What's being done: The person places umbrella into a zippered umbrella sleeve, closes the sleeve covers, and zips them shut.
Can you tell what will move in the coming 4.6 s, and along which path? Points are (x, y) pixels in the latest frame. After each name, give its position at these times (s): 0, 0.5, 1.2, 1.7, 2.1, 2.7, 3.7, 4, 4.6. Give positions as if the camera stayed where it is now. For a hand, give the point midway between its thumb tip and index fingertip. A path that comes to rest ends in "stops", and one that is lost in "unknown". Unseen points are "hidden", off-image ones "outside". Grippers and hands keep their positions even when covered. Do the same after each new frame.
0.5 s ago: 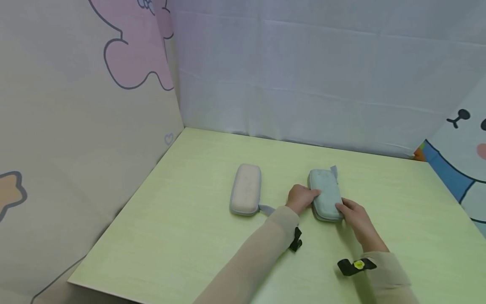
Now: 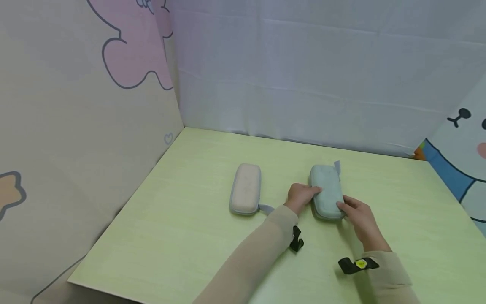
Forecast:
right hand: (339, 198) (339, 192) (338, 191) (343, 179) (338, 182) (342, 181) (342, 184) stops

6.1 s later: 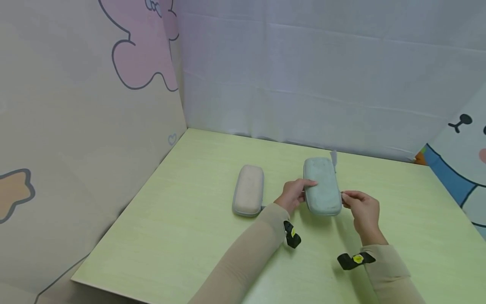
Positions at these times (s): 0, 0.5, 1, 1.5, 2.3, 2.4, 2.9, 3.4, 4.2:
mint green zippered umbrella case: (322, 187) (320, 184) (318, 184) (316, 181) (314, 180) (313, 180) (311, 179) (315, 181) (311, 179)
left hand: (312, 183) (310, 182) (308, 181) (304, 179) stops

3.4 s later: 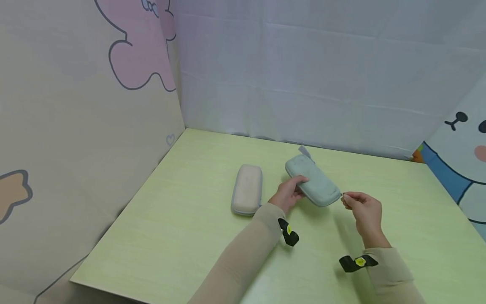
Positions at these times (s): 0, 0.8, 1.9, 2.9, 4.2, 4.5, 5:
right hand: (342, 194) (339, 193) (335, 194) (332, 195) stops

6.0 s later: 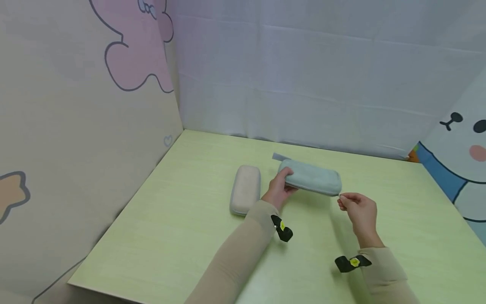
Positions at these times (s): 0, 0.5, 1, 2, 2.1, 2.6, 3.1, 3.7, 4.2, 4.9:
mint green zippered umbrella case: (310, 177) (313, 179) (314, 178) (323, 187) (322, 187) (321, 183) stops
left hand: (292, 172) (296, 174) (296, 175) (303, 191) (303, 191) (303, 185) stops
right hand: (339, 196) (344, 197) (340, 196) (350, 197) (349, 197) (348, 194) (348, 193) (348, 190) (346, 192) (343, 192)

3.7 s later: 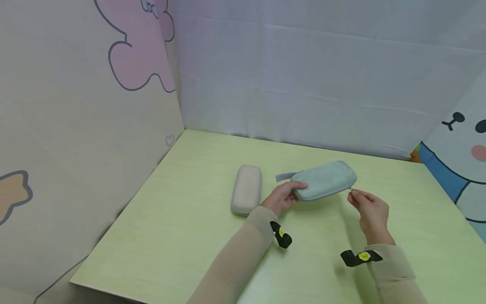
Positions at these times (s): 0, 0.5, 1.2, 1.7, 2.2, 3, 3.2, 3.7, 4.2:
right hand: (350, 190) (348, 192) (345, 192) (341, 193) (337, 194) (332, 195) (332, 195) (330, 196) (325, 197)

